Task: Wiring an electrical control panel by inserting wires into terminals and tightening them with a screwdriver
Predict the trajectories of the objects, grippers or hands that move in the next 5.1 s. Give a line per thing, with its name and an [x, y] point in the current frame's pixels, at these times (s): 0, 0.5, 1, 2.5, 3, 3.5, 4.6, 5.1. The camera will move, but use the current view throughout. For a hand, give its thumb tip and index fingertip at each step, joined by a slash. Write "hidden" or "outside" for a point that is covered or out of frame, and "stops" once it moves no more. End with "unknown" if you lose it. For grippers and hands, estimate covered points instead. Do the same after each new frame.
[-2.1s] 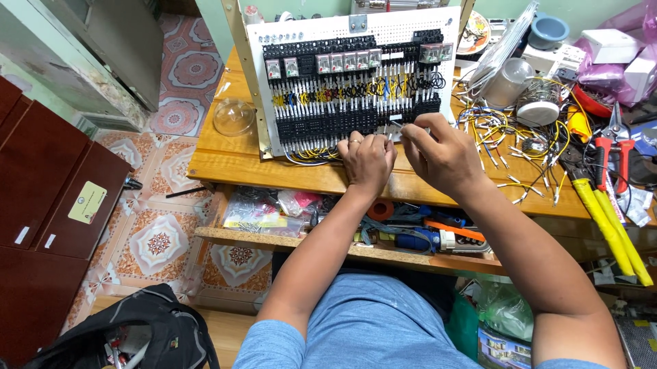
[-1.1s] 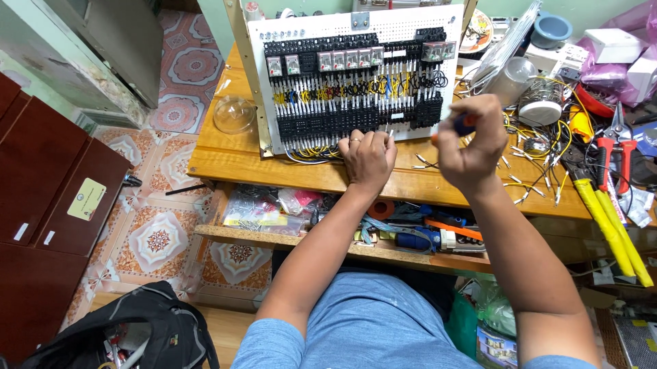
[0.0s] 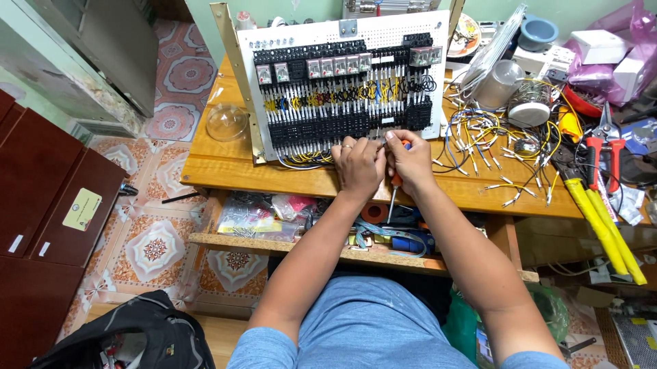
orange and blue screwdriver: [397, 176] [396, 177] [393, 176] [437, 166] [449, 123] [407, 138] stops
right hand: [388, 136]/[385, 137] [384, 136]/[382, 135] [383, 134]/[381, 135] [445, 139]/[445, 122] [466, 126]/[484, 129] [405, 143]/[416, 151] [400, 148]/[411, 136] [404, 147]/[405, 129]

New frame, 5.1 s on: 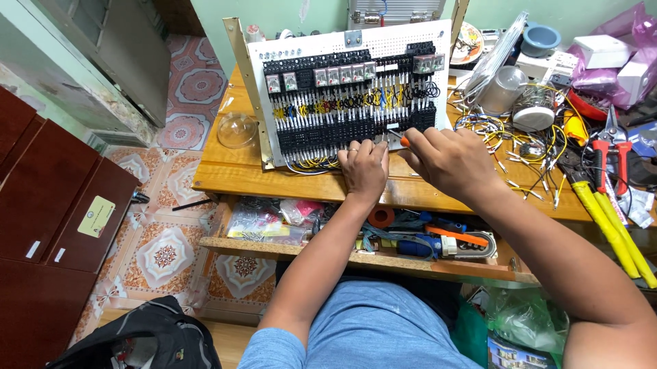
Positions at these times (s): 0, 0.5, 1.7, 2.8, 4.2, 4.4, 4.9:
orange and blue screwdriver: [409, 142] [407, 140] [403, 143] [387, 179] [484, 180] [525, 183] hidden
left hand: [385, 149]/[384, 146] [384, 149]/[385, 146] [384, 149]/[384, 147] [360, 164]/[360, 158] stops
right hand: [408, 152]/[409, 135] [403, 149]/[406, 128] [399, 149]/[405, 138] [379, 149]/[379, 154] [446, 147]/[436, 141] [489, 156]/[483, 150] [469, 165]/[464, 163]

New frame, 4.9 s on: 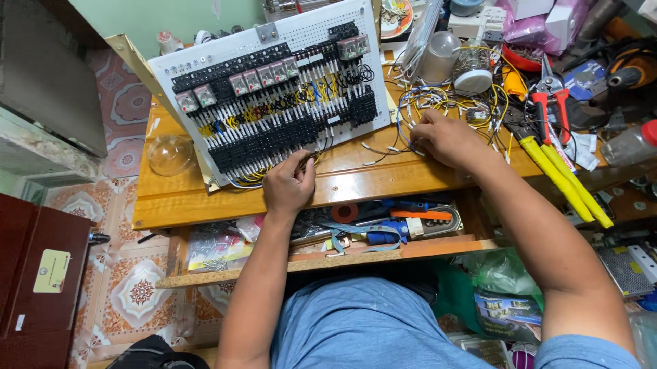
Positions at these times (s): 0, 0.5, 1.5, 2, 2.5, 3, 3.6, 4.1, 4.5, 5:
thin yellow-brown wire with white ends: hidden [460, 127] [327, 178] [333, 181] [326, 190] [327, 187] [326, 190] stops
left hand: [310, 162]/[310, 155] [309, 163]/[308, 153] [300, 164]/[307, 161] [309, 166]/[311, 163] [322, 177]/[319, 177] [319, 172]/[324, 166] [320, 169]/[318, 166] [320, 170]/[322, 171] [320, 168]/[320, 168] [319, 168]/[319, 165]
right hand: [419, 141]/[414, 140] [454, 111]/[447, 110] [353, 185]/[351, 180] [359, 180]/[353, 172] [313, 164]/[314, 166] [319, 155]/[318, 156] [315, 155]/[320, 160] stops

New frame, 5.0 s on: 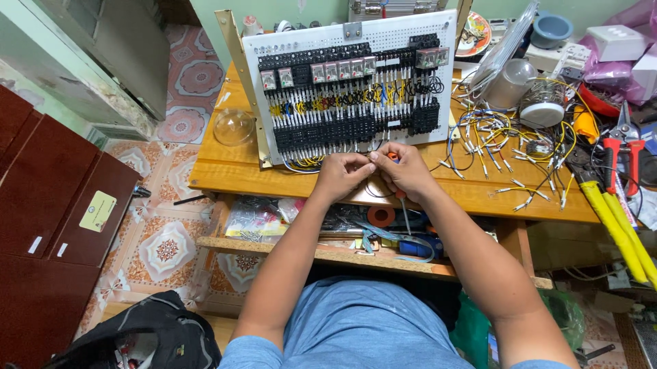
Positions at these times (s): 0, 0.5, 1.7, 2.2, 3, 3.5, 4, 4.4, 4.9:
orange and blue screwdriver: [399, 191] [416, 179] [415, 165] [408, 166] [382, 158] [371, 158] stops
thin yellow-brown wire with white ends: [377, 192] [382, 177] [378, 185] [379, 177] [375, 173] hidden hidden hidden hidden
left hand: [372, 166]/[373, 163] [363, 152]/[363, 149] [361, 155]/[362, 157] [361, 153]/[361, 155] stops
right hand: [372, 155]/[375, 162] [414, 164]/[410, 135] [417, 149]/[438, 138] [410, 154]/[433, 144] [367, 168]/[393, 166] [370, 166]/[370, 162] [371, 166]/[373, 160] [364, 166]/[370, 157] [372, 170]/[373, 161]

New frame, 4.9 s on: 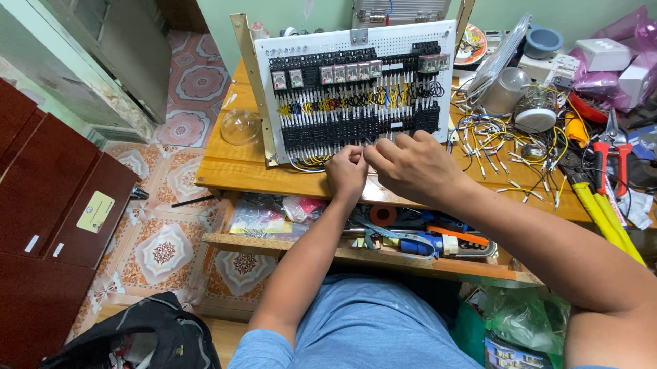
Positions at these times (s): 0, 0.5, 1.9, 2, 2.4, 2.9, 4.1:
orange and blue screwdriver: [378, 151] [388, 156] [423, 177] [425, 177] stops
thin yellow-brown wire with white ends: hidden hidden [394, 157] [395, 157] [395, 158] [397, 161] [359, 164]
left hand: [365, 152]/[366, 151] [367, 151]/[367, 152] [380, 159]/[377, 155] [383, 162]/[377, 155] [382, 164]/[375, 157] [381, 165]/[376, 158] [412, 155]/[412, 146]
right hand: [379, 166]/[380, 157] [378, 164]/[386, 153] [412, 142]/[416, 136] [414, 140]/[416, 136] [417, 142]/[416, 142] stops

